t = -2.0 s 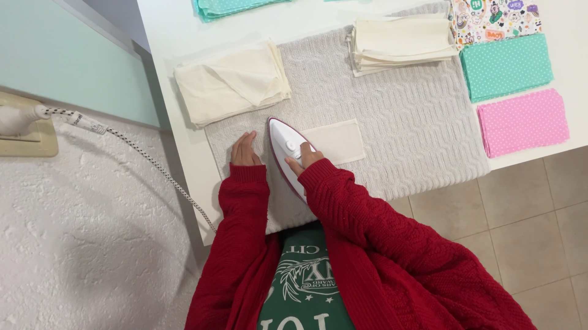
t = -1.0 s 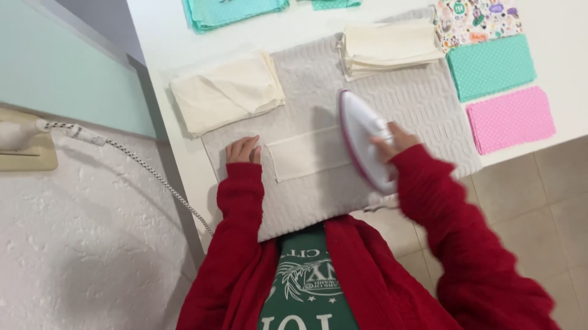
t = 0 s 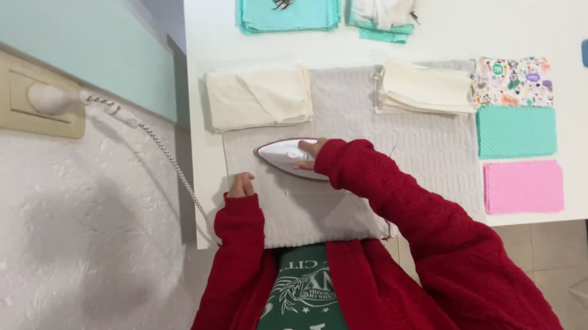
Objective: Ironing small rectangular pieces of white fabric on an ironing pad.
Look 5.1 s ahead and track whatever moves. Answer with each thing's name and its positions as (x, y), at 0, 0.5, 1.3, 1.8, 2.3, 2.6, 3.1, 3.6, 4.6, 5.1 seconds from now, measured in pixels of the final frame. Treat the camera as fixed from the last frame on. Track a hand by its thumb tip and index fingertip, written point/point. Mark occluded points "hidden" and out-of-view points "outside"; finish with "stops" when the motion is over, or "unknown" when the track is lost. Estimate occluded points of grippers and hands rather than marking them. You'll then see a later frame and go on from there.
white and magenta iron: (299, 159) (292, 158) (290, 155) (290, 155) (290, 153) (300, 157) (388, 160) (429, 162) stops
small white fabric rectangle: (308, 183) (308, 183) (308, 183) (308, 183) (308, 183) (308, 183) (308, 183) (308, 183) (430, 81) (420, 77)
small white fabric rectangle: (259, 95) (259, 95) (259, 95) (259, 95) (259, 95) (259, 95) (259, 95) (259, 95) (259, 95) (256, 77)
left hand: (245, 177)/(253, 181) (249, 168)/(255, 182) (253, 166)/(256, 179) (255, 166)/(257, 180) (251, 167)/(256, 181) (249, 163)/(252, 175) (281, 150)/(274, 148) (281, 155)/(277, 154) (386, 64)/(394, 39) (287, 99)/(295, 83)
right hand: (294, 166)/(300, 148) (286, 166)/(296, 152) (286, 163)/(295, 153) (285, 163)/(296, 154) (285, 162)/(295, 152) (290, 160)/(300, 149) (379, 157)/(392, 150) (380, 148)/(400, 134) (469, 85)/(479, 72) (500, 99)/(512, 84)

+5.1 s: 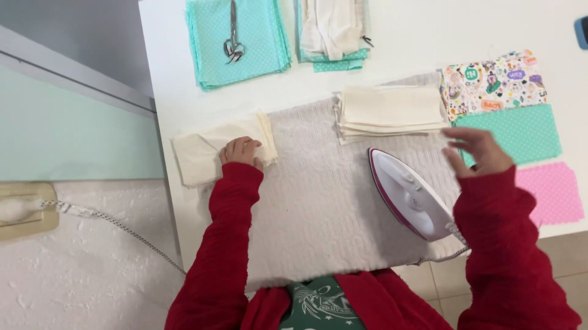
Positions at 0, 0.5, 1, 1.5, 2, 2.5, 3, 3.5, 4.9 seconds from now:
white and magenta iron: (410, 195) (410, 195) (410, 195) (410, 195) (410, 195) (403, 197) (370, 210) (348, 207) (285, 216)
small white fabric rectangle: (223, 147) (258, 167) (313, 240) (301, 229) (297, 225) (292, 230) stops
left hand: (254, 162)/(258, 147) (277, 180)/(273, 170) (277, 231)/(277, 241) (272, 238)/(275, 213) (271, 225)/(274, 212) (274, 223)/(274, 207) (274, 218)/(272, 200) (270, 219)/(272, 204) (241, 225)/(244, 234)
right hand: (444, 153)/(453, 136) (318, 228)/(330, 187) (346, 249)/(353, 237) (334, 213)/(336, 201) (343, 195)/(342, 182) (407, 198)/(424, 183) (362, 214)/(381, 210) (340, 207)/(360, 208) (276, 222)/(294, 218)

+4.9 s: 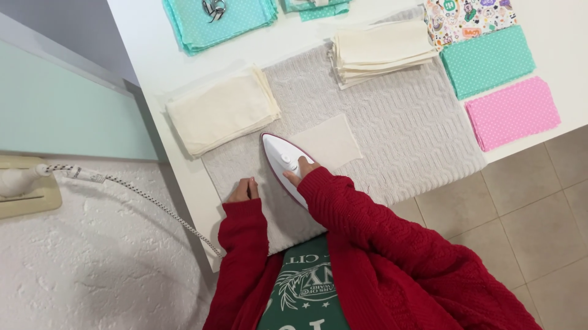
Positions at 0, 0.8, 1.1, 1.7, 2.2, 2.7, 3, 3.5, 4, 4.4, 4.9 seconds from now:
white and magenta iron: (290, 168) (290, 167) (289, 166) (324, 152) (350, 138) (370, 138) (403, 127) (410, 127) stops
small white fabric rectangle: (320, 148) (320, 148) (320, 148) (320, 148) (320, 148) (320, 148) (320, 148) (302, 142) (314, 169) (311, 169) (305, 168)
left hand: (251, 177)/(255, 187) (250, 176)/(252, 189) (250, 176)/(252, 188) (296, 164)/(290, 146) (306, 163)/(294, 139) (304, 163)/(290, 139) (274, 155)/(256, 138) (278, 161)/(272, 157) (271, 177)/(269, 165) (270, 168)/(271, 163) (262, 166)/(261, 164)
right hand: (284, 172)/(300, 168) (285, 171)/(301, 168) (284, 170)/(300, 167) (315, 153)/(332, 149) (344, 134)/(361, 136) (367, 134)/(383, 132) (403, 122)/(418, 114) (292, 156)/(280, 140) (344, 159)/(346, 155) (340, 146)/(339, 138) (336, 134)/(333, 130)

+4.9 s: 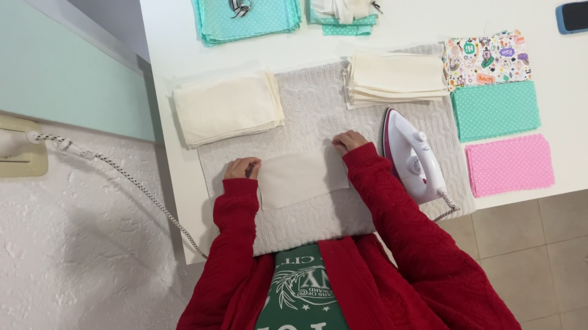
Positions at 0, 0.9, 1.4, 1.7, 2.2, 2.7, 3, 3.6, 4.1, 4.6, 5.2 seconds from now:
white and magenta iron: (412, 155) (412, 155) (412, 155) (404, 150) (377, 163) (355, 164) (353, 163) (345, 161) (343, 162) (338, 162) (343, 164)
left hand: (259, 165)/(258, 162) (339, 179)/(331, 150) (337, 178)/(327, 150) (336, 176)/(327, 150) (334, 173)/(330, 149) (306, 159)/(309, 144) (306, 152)/(304, 153) (304, 153)/(303, 155) (301, 153)/(300, 157) (296, 157)/(295, 158) (291, 155)/(296, 157)
right hand: (337, 145)/(335, 140) (336, 145)/(334, 149) (341, 153)/(337, 150) (398, 135)/(400, 131) (377, 157)/(394, 155) (356, 159)/(373, 159) (353, 158)/(370, 158) (342, 160)/(360, 158) (340, 160)/(356, 159) (336, 162)/(352, 160) (341, 165)/(356, 163)

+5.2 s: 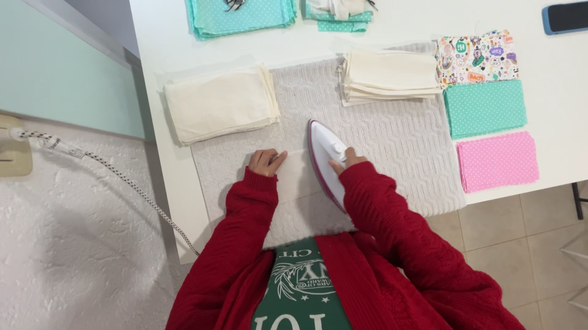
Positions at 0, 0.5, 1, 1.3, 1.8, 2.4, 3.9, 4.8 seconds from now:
white and magenta iron: (332, 162) (370, 145) (333, 151) (322, 150) (309, 152) (288, 152) (271, 155) (268, 156)
left hand: (279, 153)/(285, 155) (280, 152)/(287, 154) (278, 154)/(282, 154) (251, 161)/(253, 160) (247, 161)/(250, 161) (221, 163)/(222, 159) (222, 161)/(224, 182) (219, 163)/(223, 183)
right hand: (330, 163)/(344, 161) (362, 148)/(379, 140) (333, 159)/(343, 145) (323, 158)/(335, 143) (308, 161)/(319, 143) (285, 162)/(295, 145) (288, 164)/(293, 148) (264, 167)/(271, 150)

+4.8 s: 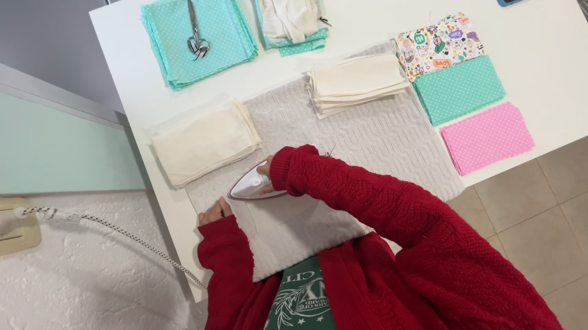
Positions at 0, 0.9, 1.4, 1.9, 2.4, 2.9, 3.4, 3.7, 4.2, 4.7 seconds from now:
white and magenta iron: (264, 180) (262, 180) (296, 169) (332, 157) (348, 160) (304, 185) (271, 203) (270, 203) (299, 194) (338, 179)
left hand: (220, 196)/(227, 214) (220, 196)/(227, 214) (257, 205)/(253, 188) (257, 206)/(253, 187) (256, 205)/(251, 187) (254, 206)/(246, 187) (230, 214)/(220, 196) (235, 213)/(226, 195) (246, 214)/(245, 194) (246, 212)/(244, 194)
right hand: (262, 191)/(266, 173) (260, 190)/(265, 173) (288, 177)/(298, 160) (323, 158)/(338, 144) (345, 158)/(357, 150) (295, 189)/(310, 178) (266, 208)/(279, 200) (265, 208)/(279, 201) (293, 196)/(309, 190) (333, 173)/(348, 173)

